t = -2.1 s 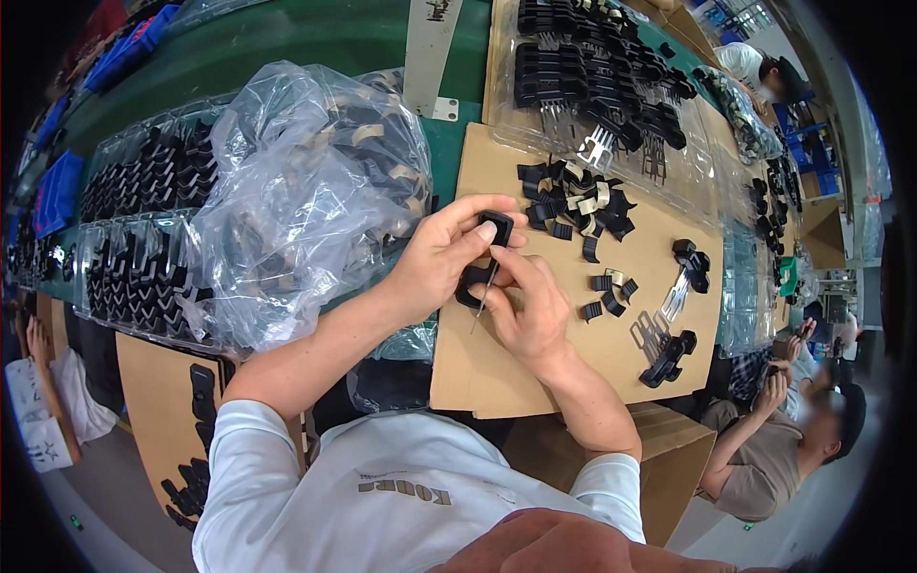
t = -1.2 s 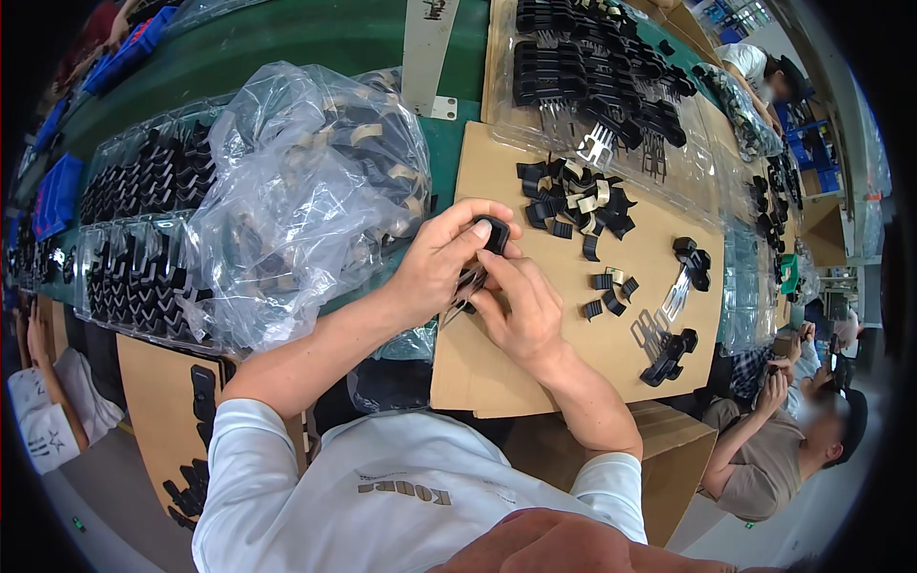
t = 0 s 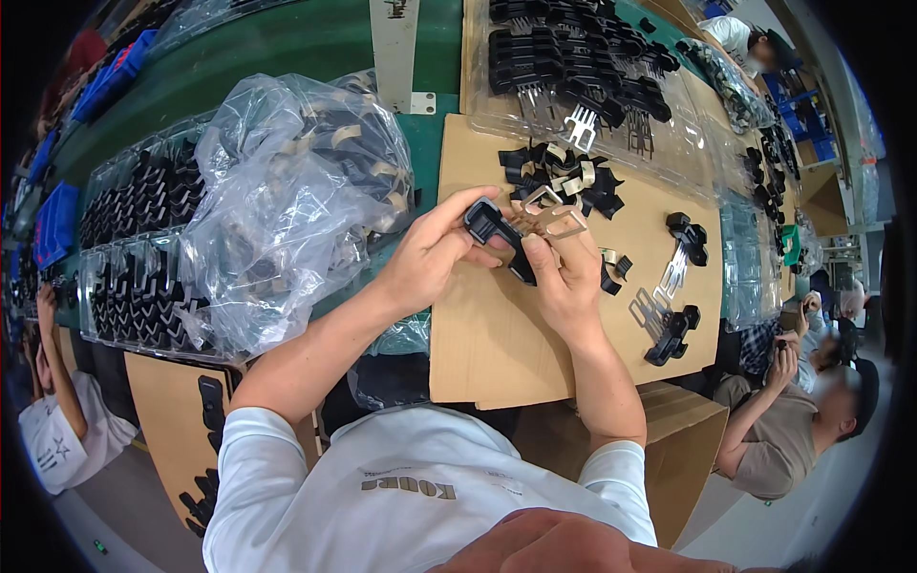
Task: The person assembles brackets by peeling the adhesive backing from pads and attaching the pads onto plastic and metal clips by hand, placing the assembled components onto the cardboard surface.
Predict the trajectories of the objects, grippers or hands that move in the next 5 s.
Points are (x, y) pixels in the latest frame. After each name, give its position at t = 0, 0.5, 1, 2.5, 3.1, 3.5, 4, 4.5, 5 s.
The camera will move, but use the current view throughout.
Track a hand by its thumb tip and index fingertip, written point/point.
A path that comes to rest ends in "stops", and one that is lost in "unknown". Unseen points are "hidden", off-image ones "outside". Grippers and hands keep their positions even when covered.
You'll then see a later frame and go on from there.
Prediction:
black plastic clip with metal fork: (510, 238) (475, 242) (477, 282) (452, 215) (457, 219) (454, 215) (456, 220) (460, 222) (463, 225)
left hand: (470, 238)/(497, 190) (476, 252)/(492, 234) (493, 284)/(502, 280) (481, 224)/(485, 218) (478, 234)/(486, 225) (482, 229)/(490, 216) (484, 227)/(488, 233) (484, 229)/(486, 236) (476, 228)/(480, 232)
right hand: (522, 242)/(516, 209) (502, 255)/(495, 231) (492, 283)/(484, 266) (506, 231)/(509, 216) (492, 244)/(494, 220) (493, 244)/(492, 218) (502, 238)/(507, 208) (501, 240)/(506, 213) (502, 232)/(508, 224)

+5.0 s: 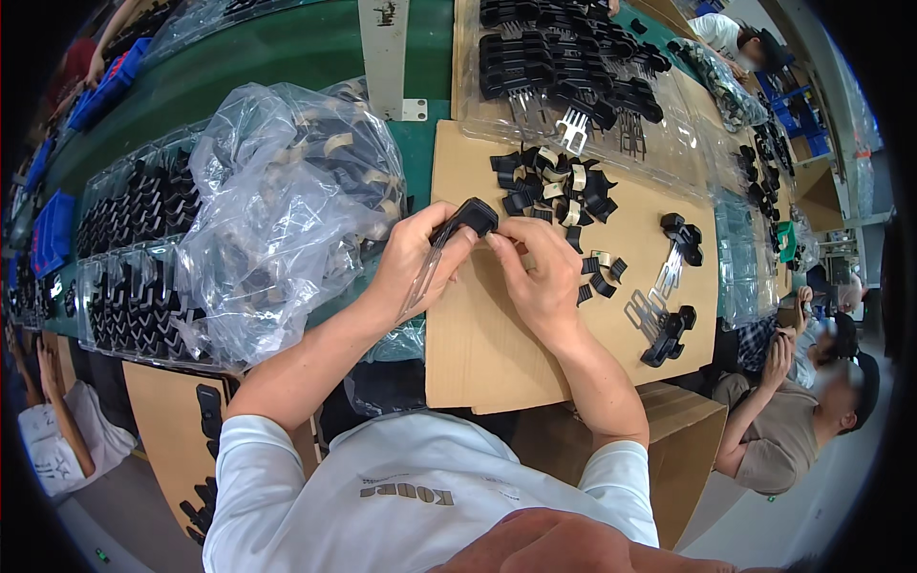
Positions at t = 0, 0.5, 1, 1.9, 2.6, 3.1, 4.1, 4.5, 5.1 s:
black plastic clip with metal fork: (456, 231) (465, 247) (467, 247) (442, 216) (456, 226) (461, 224) (470, 238) stops
curved black adhesive pad: (489, 233) (475, 217) (473, 219) (482, 208) (489, 225) (513, 234) (501, 225) (492, 223) (488, 224)
left hand: (469, 233)/(473, 237) (470, 250)/(476, 236) (473, 249)/(477, 237) (460, 215)/(466, 231) (470, 227)/(479, 231) (465, 228)/(471, 191) (464, 252)/(485, 205) (467, 256)/(489, 209) (466, 259)/(489, 211)
right hand: (495, 237)/(500, 229) (493, 249)/(495, 243) (494, 250)/(496, 246) (525, 230)/(515, 211) (514, 234)/(507, 213) (523, 222)/(514, 216) (509, 233)/(511, 223) (497, 234)/(501, 224) (499, 233)/(499, 226)

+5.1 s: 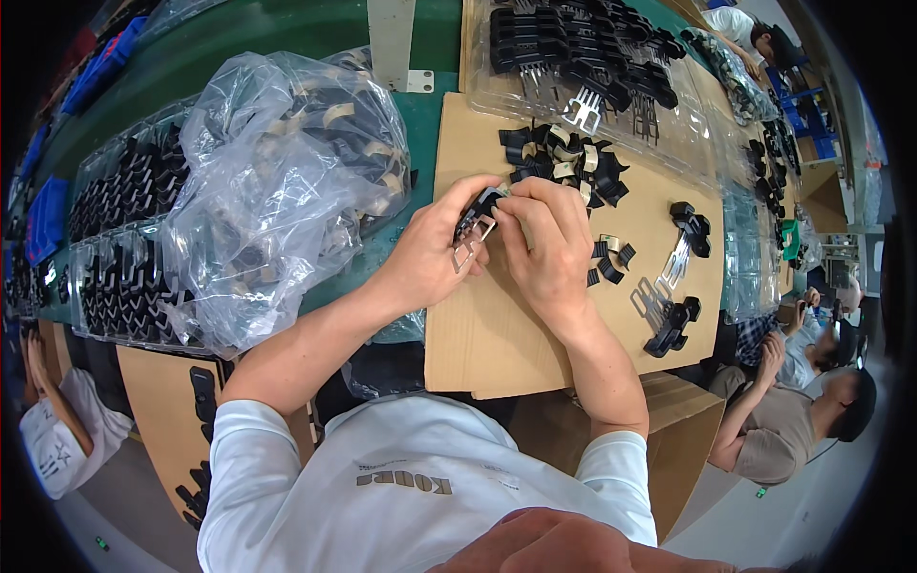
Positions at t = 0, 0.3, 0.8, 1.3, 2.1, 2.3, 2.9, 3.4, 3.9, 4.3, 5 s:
black plastic clip with metal fork: (476, 221) (474, 220) (474, 221) (474, 221) (486, 214) (487, 212) (489, 200) (484, 192) (478, 190) (473, 192) (464, 200)
curved black adhesive pad: (496, 202) (494, 202) (494, 202) (494, 202) hidden hidden hidden hidden hidden hidden (479, 190)
left hand: (470, 238)/(496, 189) (471, 237)/(497, 187) (471, 235)/(497, 189) (470, 237)/(497, 192) (487, 223)/(505, 184) (492, 219)/(508, 186) (494, 215)/(502, 179) (488, 211)/(498, 164) (478, 213)/(490, 163) (479, 217)/(487, 166) (468, 217)/(479, 165)
right hand: (506, 212)/(507, 205) (506, 213)/(505, 204) (505, 217)/(504, 205) (505, 220)/(502, 207) (507, 217)/(505, 206) (511, 212)/(507, 204) (510, 207)/(502, 193) (509, 204)/(503, 181) (500, 208)/(498, 177) stops

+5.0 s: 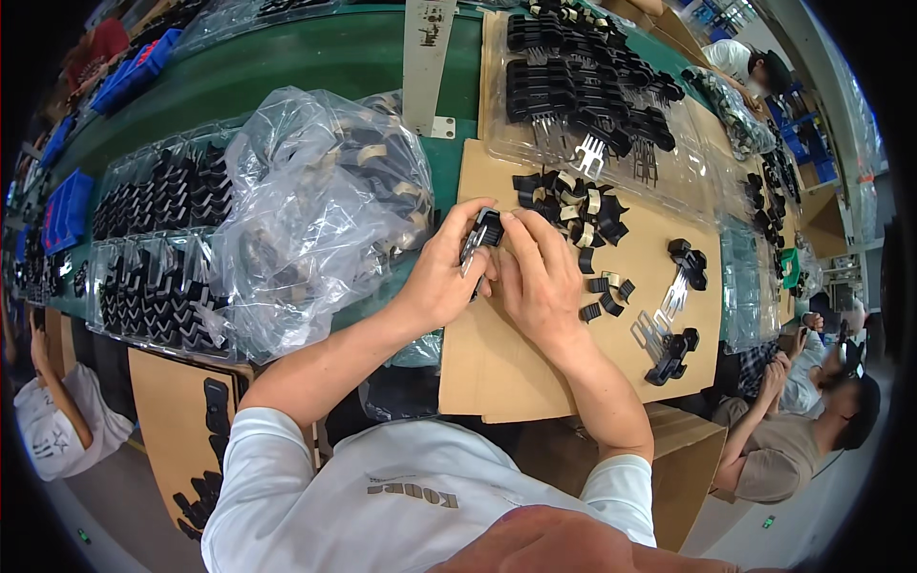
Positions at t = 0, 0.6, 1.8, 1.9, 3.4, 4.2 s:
black plastic clip with metal fork: (480, 238) (489, 250) (481, 231) (480, 230) (480, 246) (498, 258)
curved black adhesive pad: (493, 229) hidden hidden hidden (494, 242) (515, 251)
left hand: (483, 254)/(493, 206) (488, 272)/(500, 219) (487, 249)/(498, 205) (486, 252)/(500, 209) (483, 260)/(499, 223) (485, 282)/(514, 232)
right hand: (505, 250)/(509, 215) (505, 238)/(509, 223) (511, 234)/(506, 209) (511, 237)/(505, 210) (513, 245)/(510, 226) (531, 250)/(530, 231)

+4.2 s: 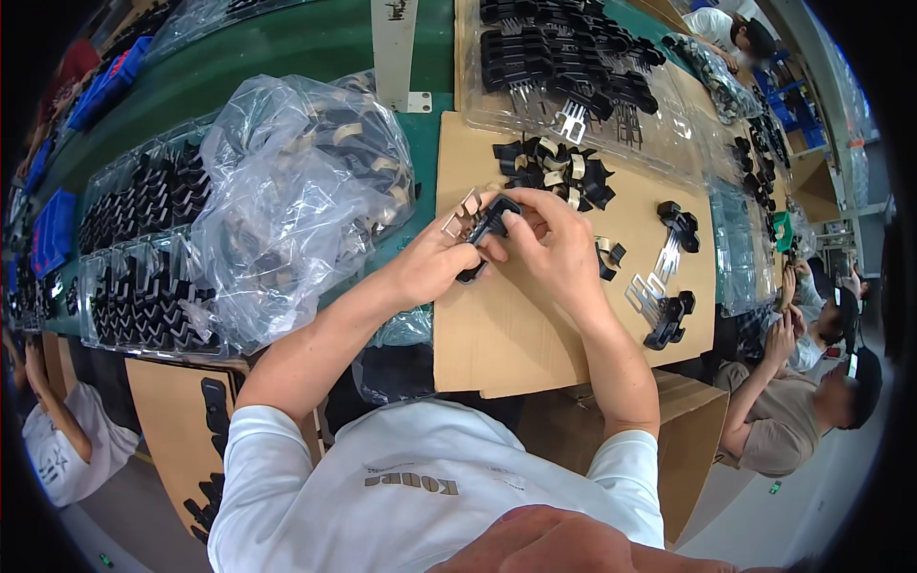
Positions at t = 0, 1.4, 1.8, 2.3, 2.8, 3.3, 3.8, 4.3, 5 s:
black plastic clip with metal fork: (484, 228) (512, 289) stops
black plastic clip with metal fork: (679, 231) (672, 229) (689, 216) (491, 233) (465, 215) (463, 225) (457, 250) stops
curved black adhesive pad: hidden hidden hidden hidden (575, 192) (577, 175) (518, 200) (485, 201) (481, 202)
tan adhesive backing strip: hidden hidden hidden hidden hidden (575, 170) (519, 194) (488, 201) (484, 202)
left hand: (473, 254)/(500, 202) (459, 214)/(473, 202) (460, 213)/(474, 201) (471, 204)/(492, 196) (466, 204)/(470, 187) (466, 208)/(470, 177) (481, 222)/(478, 217) stops
right hand: (518, 218)/(515, 199) (680, 226)/(681, 222) (700, 214)/(696, 196) (496, 244)/(481, 219) (576, 197)/(584, 187) (582, 193)/(580, 182) (528, 198)/(528, 186) (499, 216)/(499, 203) (498, 222)/(493, 208)

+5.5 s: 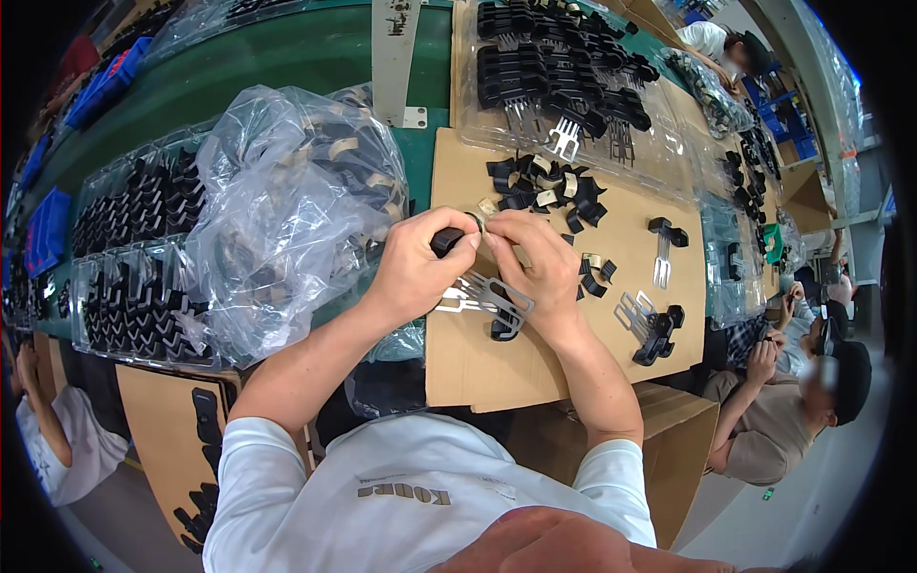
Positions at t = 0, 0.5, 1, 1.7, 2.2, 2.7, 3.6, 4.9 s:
black plastic clip with metal fork: (451, 266) (454, 270) (451, 266) (454, 266) (454, 265) (453, 265) (447, 264) (444, 243)
curved black adhesive pad: (476, 221) (477, 228) (485, 218) (487, 216) (488, 217) (475, 221) (483, 214) (475, 191)
tan adhesive backing strip: (480, 221) (480, 228) (485, 218) (489, 216) (488, 217) (480, 223) (510, 199) (603, 206)
left hand: (470, 245)/(472, 240) (469, 250)/(470, 243) (469, 247)/(469, 245) (474, 244)/(477, 241) (476, 243)/(477, 241) (468, 245)/(469, 240) (467, 242)/(469, 242) (467, 212)/(465, 212)
right hand: (495, 239)/(494, 229) (493, 245)/(496, 238) (518, 220)/(518, 210) (500, 226)/(502, 213) (497, 229)/(503, 222) (497, 238)/(496, 230) (533, 208)/(532, 200) (608, 212)/(604, 207)

